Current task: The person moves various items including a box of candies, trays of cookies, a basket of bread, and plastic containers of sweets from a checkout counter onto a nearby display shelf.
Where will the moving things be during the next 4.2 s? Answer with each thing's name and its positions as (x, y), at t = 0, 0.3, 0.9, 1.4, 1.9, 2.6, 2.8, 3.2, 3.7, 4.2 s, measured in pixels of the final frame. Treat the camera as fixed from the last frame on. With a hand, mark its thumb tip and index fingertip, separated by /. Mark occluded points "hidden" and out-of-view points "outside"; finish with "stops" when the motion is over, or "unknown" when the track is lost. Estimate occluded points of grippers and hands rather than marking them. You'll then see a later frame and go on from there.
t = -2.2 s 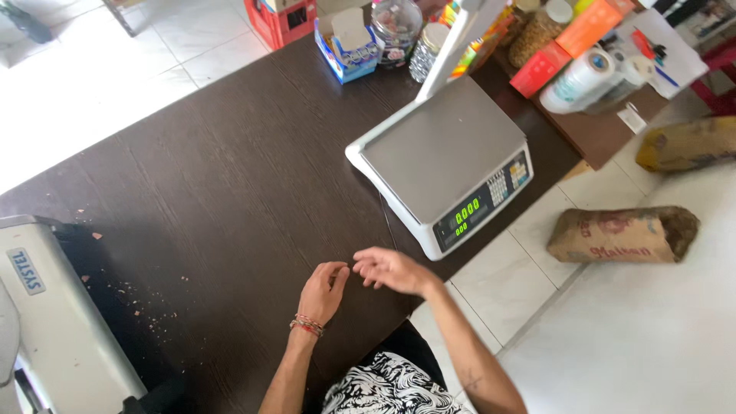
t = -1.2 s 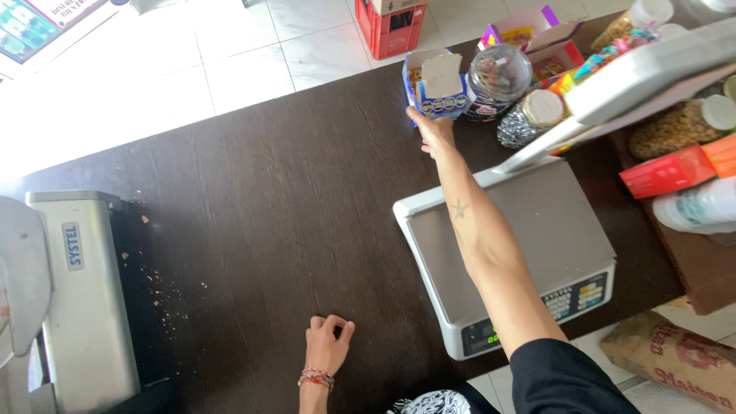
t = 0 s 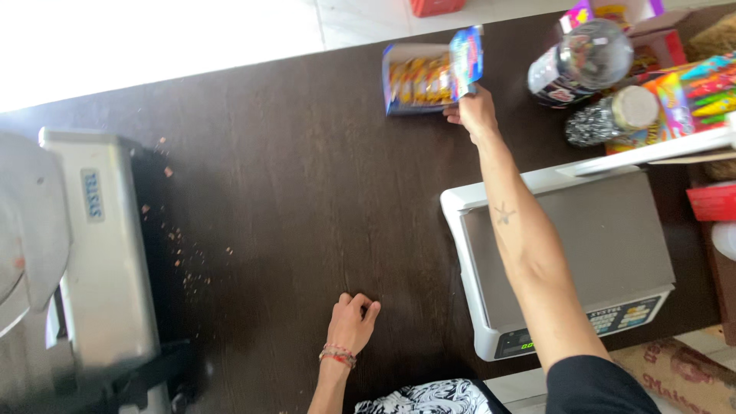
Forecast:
blue box of gold-wrapped candies: (428, 77) (341, 148) (276, 214) stops
clear plastic lollipop jar: (581, 63) (581, 63) (581, 63) (578, 65) (530, 75) (382, 216) (372, 272) (330, 359) outside outside
left hand: (377, 305)/(372, 312) (373, 299)/(362, 309) (362, 299)/(359, 320) (360, 295)/(359, 314) (358, 300)/(356, 321) (351, 294)/(347, 294) (319, 296)/(319, 281) (285, 368)/(296, 335) outside outside
right hand: (462, 93)/(452, 86) (366, 124)/(360, 123) (429, 128)/(425, 119) (584, 56)/(623, 52) (522, 63)/(579, 41) (387, 201)/(413, 180) (397, 239)/(408, 229) (365, 374)/(367, 301) outside/(297, 397) outside

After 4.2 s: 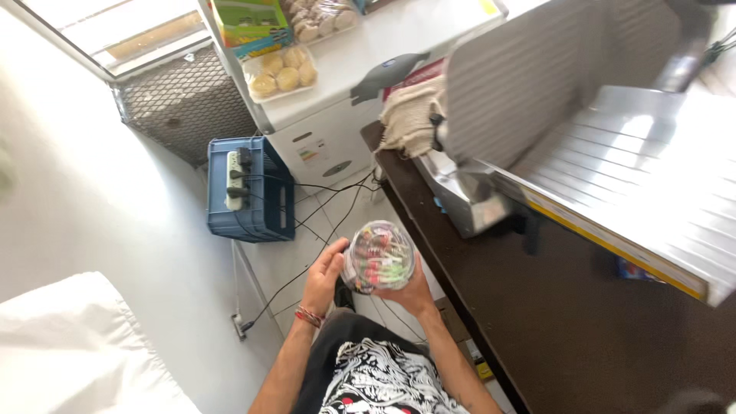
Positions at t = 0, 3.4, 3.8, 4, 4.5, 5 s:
blue box of gold-wrapped candies: (635, 270) (652, 250) (630, 284) (580, 318) (506, 319) (398, 260)
clear plastic lollipop jar: (379, 256) hidden hidden hidden (336, 48) (336, 48)
right hand: (363, 300)/(393, 246) (677, 260)/(696, 265) (661, 297)/(654, 297) (612, 321)/(609, 321) (541, 317)/(533, 329) (428, 253)/(426, 257)

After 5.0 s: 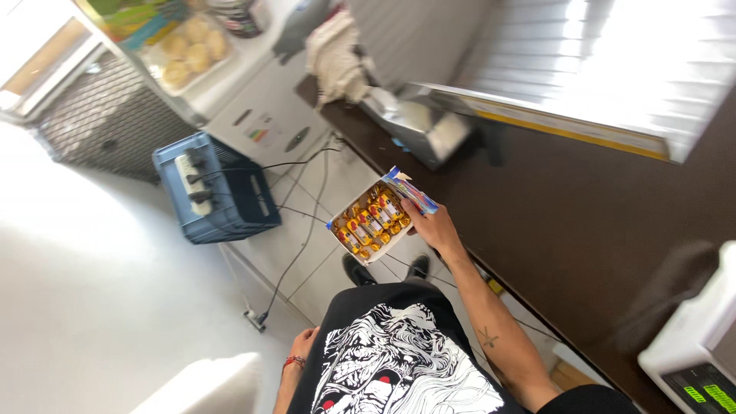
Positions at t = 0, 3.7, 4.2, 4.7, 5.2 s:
right hand: (402, 202)/(402, 207) (521, 376)/(521, 368) outside/(603, 406) outside outside

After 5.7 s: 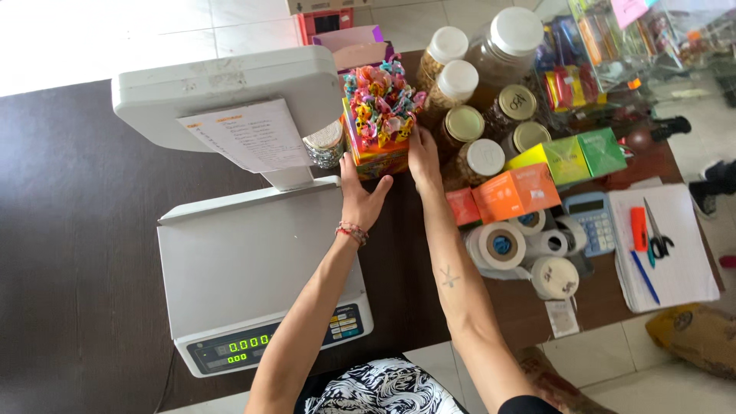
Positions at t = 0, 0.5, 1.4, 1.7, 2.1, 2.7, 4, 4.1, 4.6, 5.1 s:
colorful box of candy sticks: (379, 121) (381, 131) (393, 197) (311, 233) (157, 282) outside outside outside outside outside
left hand: (393, 175)/(345, 149) (389, 178)/(363, 158) (360, 282)/(333, 232) (283, 336)/(252, 284) (145, 384)/(111, 349) outside outside outside outside outside
right hand: (412, 120)/(415, 121) (410, 143)/(404, 133) (406, 244)/(409, 219) (309, 296)/(316, 255) (111, 368)/(120, 320) outside outside outside outside outside

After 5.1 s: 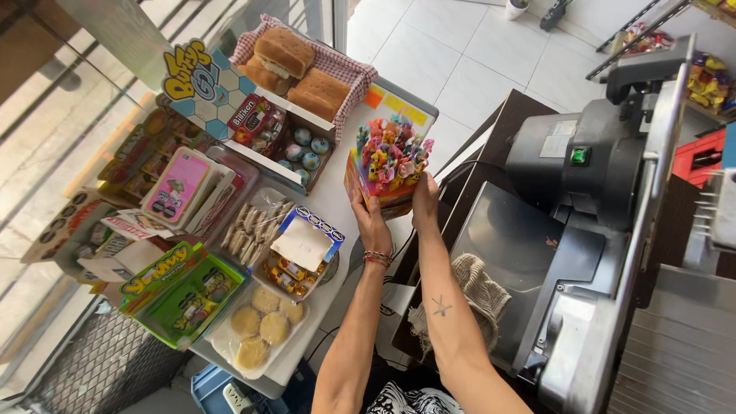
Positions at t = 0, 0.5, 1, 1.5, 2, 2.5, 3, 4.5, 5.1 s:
colorful box of candy sticks: (389, 168) (394, 157) (392, 118) (385, 82) (377, 81) (377, 81) hidden hidden hidden
left hand: (372, 190)/(358, 182) (390, 180)/(370, 176) (406, 251)/(393, 241) (400, 291)/(389, 268) (370, 261)/(371, 241) (409, 344)/(421, 342) outside outside outside
right hand: (413, 168)/(402, 175) (426, 161)/(416, 181) (413, 113)/(405, 129) (417, 92)/(401, 104) (369, 204)/(364, 198) (435, 400)/(418, 361) outside outside outside

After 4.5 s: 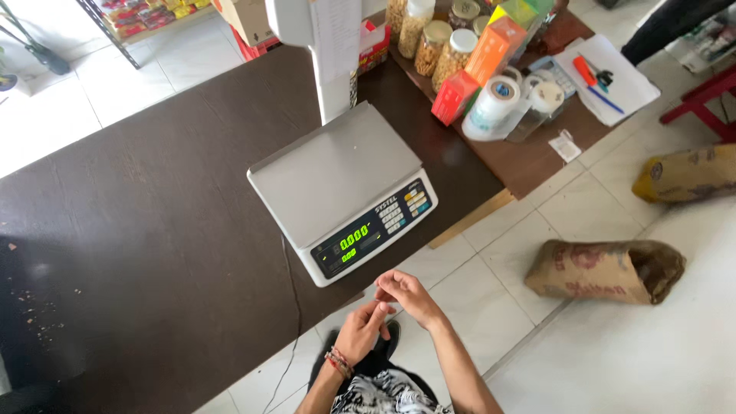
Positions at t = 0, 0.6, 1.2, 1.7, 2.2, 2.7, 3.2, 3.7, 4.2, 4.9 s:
purple candy box: hidden hidden outside (334, 13) (322, 16) (252, 50) (226, 56) (225, 72) (224, 86) (132, 303)
red candy box: (373, 46) (373, 46) (373, 46) (373, 46) (340, 44) (262, 78) (262, 81) (272, 97) (270, 114) (182, 227)
left hand: (384, 303)/(395, 313) (372, 240)/(383, 255) (384, 183)/(398, 195) (379, 190)/(394, 200) (375, 194)/(387, 203) (359, 190)/(370, 196) (306, 143)/(309, 149) (275, 105)/(255, 87) (259, 126)/(238, 114) (202, 242)/(184, 256)
right hand: (379, 281)/(375, 288) (388, 212)/(383, 216) (381, 62)/(371, 30) (360, 43)/(346, 30) (328, 35)/(333, 42) (272, 68)/(269, 71) (273, 57)/(262, 60) (376, 120)/(371, 122) (326, 151)/(322, 154) (270, 206)/(254, 211)

